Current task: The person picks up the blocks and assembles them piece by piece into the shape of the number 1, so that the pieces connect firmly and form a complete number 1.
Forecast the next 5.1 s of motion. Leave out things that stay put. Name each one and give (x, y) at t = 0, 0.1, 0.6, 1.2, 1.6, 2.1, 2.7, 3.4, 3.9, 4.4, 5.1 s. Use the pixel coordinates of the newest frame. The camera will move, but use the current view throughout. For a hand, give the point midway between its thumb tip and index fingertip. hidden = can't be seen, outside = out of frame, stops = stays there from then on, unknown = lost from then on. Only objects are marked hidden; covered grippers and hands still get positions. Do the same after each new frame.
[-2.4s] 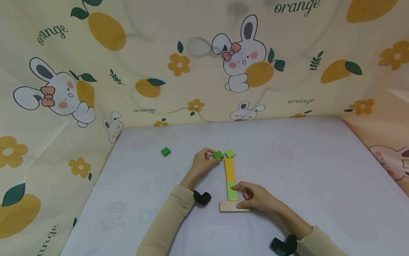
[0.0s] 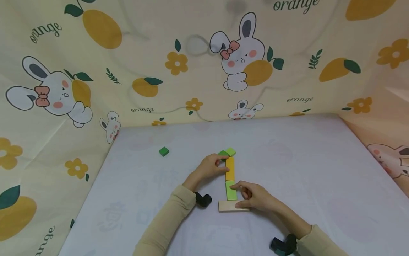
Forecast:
left hand: (233, 163) (233, 164) (232, 165) (230, 150) (232, 149) (232, 152) (231, 152) (226, 152) (224, 154) (216, 153) (192, 151)

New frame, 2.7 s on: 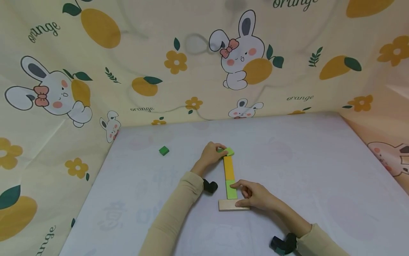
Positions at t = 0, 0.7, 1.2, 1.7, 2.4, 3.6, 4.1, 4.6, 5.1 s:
left hand: (231, 151) (226, 151) (224, 153) (216, 152) (192, 150) (172, 149) (168, 149) stops

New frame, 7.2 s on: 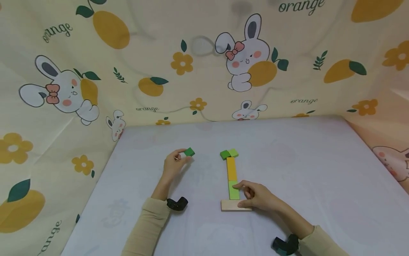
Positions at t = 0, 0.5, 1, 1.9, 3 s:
dark green cube block: (189, 152) (196, 155) (202, 156) (211, 157) hidden
left hand: (193, 153) (200, 156) (206, 157) (215, 158) unknown

